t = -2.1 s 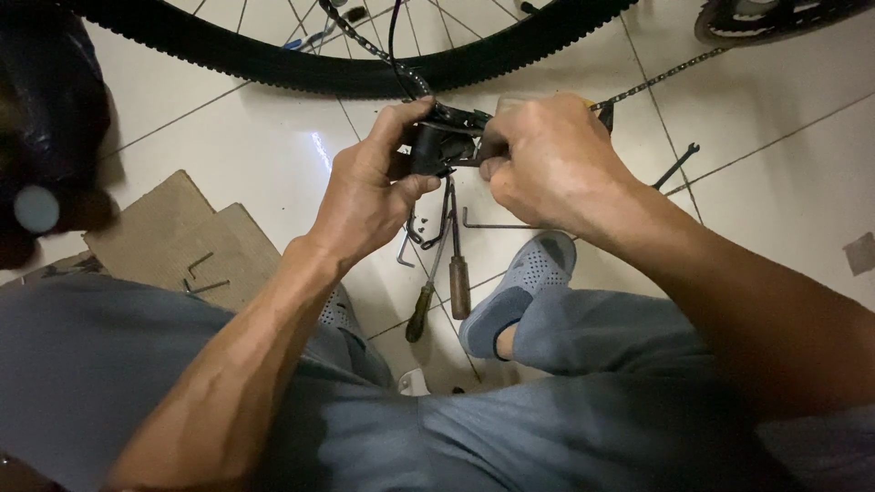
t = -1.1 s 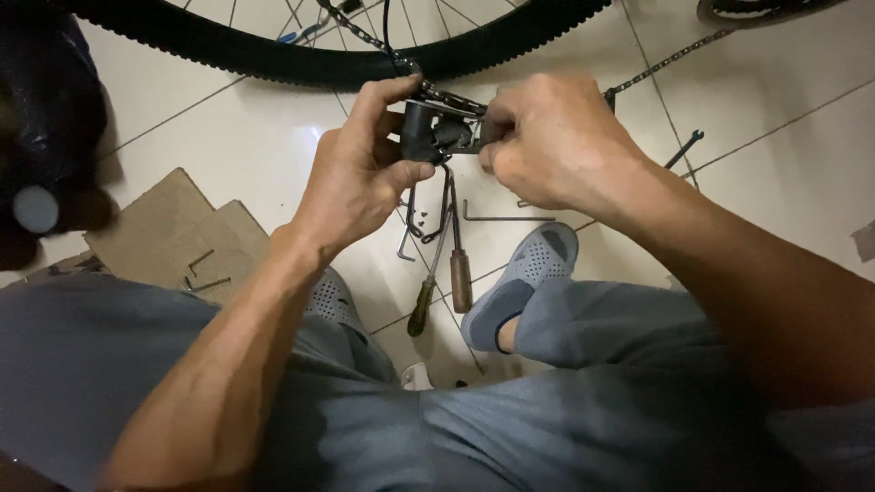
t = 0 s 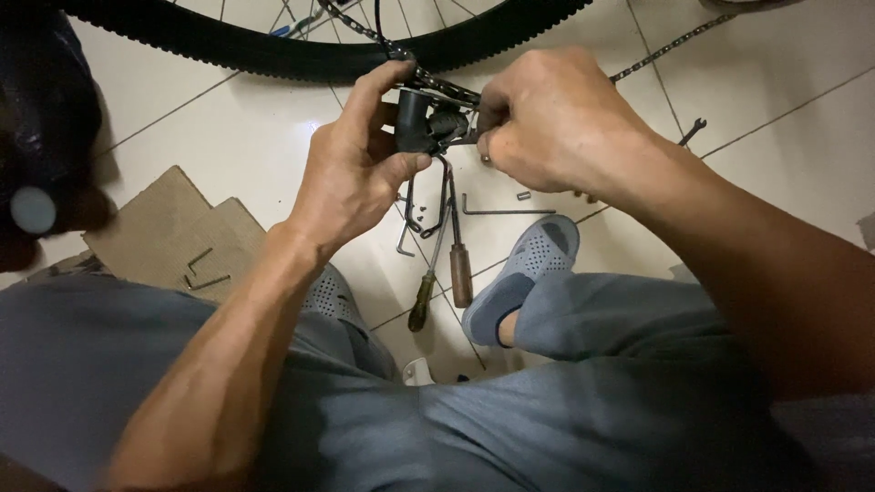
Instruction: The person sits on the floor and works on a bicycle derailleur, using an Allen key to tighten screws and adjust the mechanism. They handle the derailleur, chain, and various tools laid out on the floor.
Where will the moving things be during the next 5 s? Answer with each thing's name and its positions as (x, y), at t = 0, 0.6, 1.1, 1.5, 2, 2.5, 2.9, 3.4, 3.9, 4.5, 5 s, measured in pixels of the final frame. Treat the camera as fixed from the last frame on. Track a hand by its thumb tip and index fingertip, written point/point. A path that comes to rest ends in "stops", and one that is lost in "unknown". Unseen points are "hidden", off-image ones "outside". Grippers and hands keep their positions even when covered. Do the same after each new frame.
dark Allen key: (443, 97) (458, 100) hidden hidden hidden (485, 146) (460, 165) (458, 166) (465, 168) (475, 139) (479, 140)
left hand: (427, 162)/(408, 69) (419, 161)/(430, 97) (422, 162)/(432, 96) (422, 160)/(433, 104) (433, 172)/(444, 136) (427, 160)/(435, 142) stops
right hand: (494, 141)/(487, 145) (507, 142)/(489, 150) (486, 137)/(484, 133) (495, 139)/(484, 143) (505, 141)/(496, 150) (522, 158)/(509, 151) (483, 188)/(480, 177) (475, 192)/(470, 175) (480, 189)/(479, 177) (449, 164)/(448, 158) (451, 162)/(450, 161)

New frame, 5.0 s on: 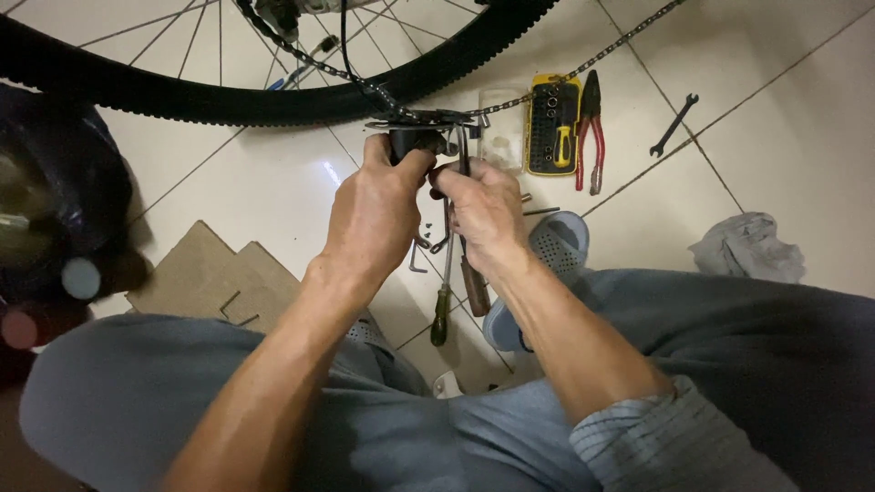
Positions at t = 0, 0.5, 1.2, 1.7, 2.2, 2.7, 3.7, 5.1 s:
dark Allen key: (463, 153) (464, 154) (467, 140) (465, 142) (466, 142) (465, 138) (458, 146) (444, 162)
left hand: (410, 179)/(428, 165) (410, 176)/(427, 165) (408, 166)/(393, 132) (403, 167)/(390, 138) (407, 166)/(392, 140) (410, 167)/(399, 132) (395, 165)/(420, 156) (385, 171)/(412, 154)
right hand: (441, 178)/(439, 177) (435, 176)/(440, 183) (431, 165)/(432, 168) (429, 166)/(432, 170) (429, 164)/(429, 169) (430, 163)/(431, 171) (430, 165)/(436, 172) (419, 162)/(420, 167)

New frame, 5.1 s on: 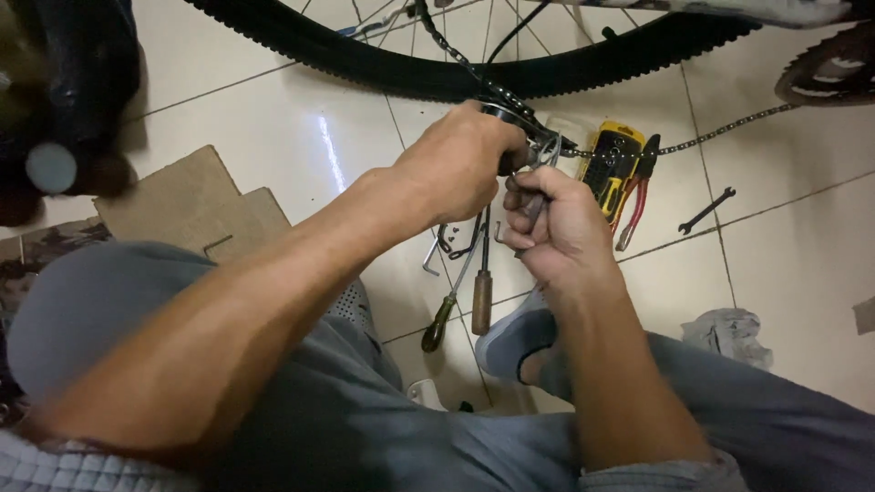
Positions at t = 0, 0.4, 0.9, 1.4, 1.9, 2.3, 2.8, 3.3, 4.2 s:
black rear derailleur: (526, 144) (525, 137) (528, 142) (542, 138) (524, 116) (549, 127) (603, 147) (608, 137) (556, 98)
dark Allen key: (544, 189) (537, 198) (541, 213) hidden hidden hidden (491, 254) (525, 208) hidden
bicycle chain: (495, 90) (489, 87) (487, 90) (503, 87) (494, 75) (513, 75) (660, 181) (699, 167) (700, 90)
left hand: (482, 177)/(514, 169) (488, 169)/(514, 174) (495, 180)/(511, 181) (477, 158)/(519, 175) (475, 156)/(519, 154) (509, 170)/(541, 169) (545, 135)/(552, 127) (543, 142)/(557, 144) (485, 118)/(541, 126)
right hand: (518, 179)/(515, 184) (515, 178)/(519, 184) (538, 182)/(527, 186) (440, 328)/(457, 332) (437, 408)/(446, 407) (464, 362)/(463, 359) (481, 285)/(475, 281) (524, 226)/(522, 219) (477, 193)/(482, 185)

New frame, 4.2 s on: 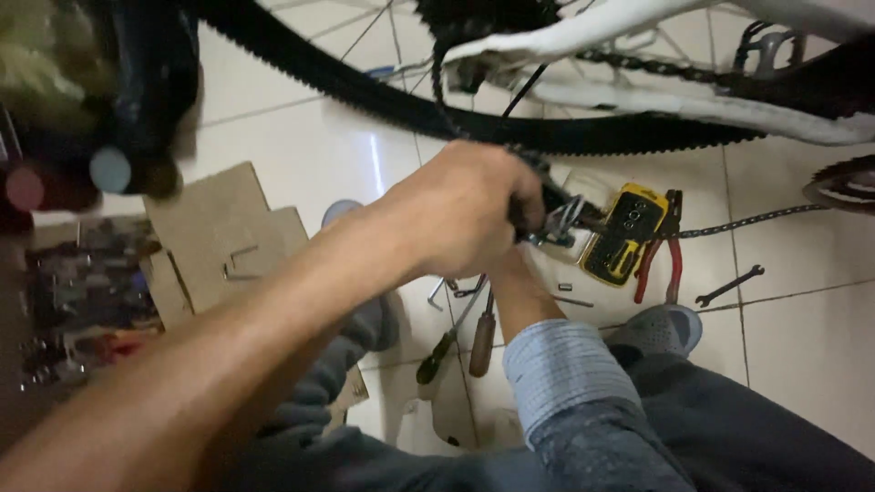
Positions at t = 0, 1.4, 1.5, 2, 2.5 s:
black rear derailleur: (550, 209) (586, 264) (585, 268) (577, 253) (580, 249)
bicycle chain: (690, 232) (771, 318) (768, 324) (753, 314) (750, 314)
small metal screw: hidden (560, 317) (576, 306) (569, 266) (570, 265)
left hand: (477, 221)/(535, 228) (538, 253)/(570, 260) (533, 255)/(570, 267) (525, 245)/(567, 267) (527, 248)/(568, 267)
right hand: (492, 242)/(497, 234) (566, 333)/(578, 310) (577, 322)/(597, 300) (563, 281)/(589, 262) (566, 281)/(582, 255)

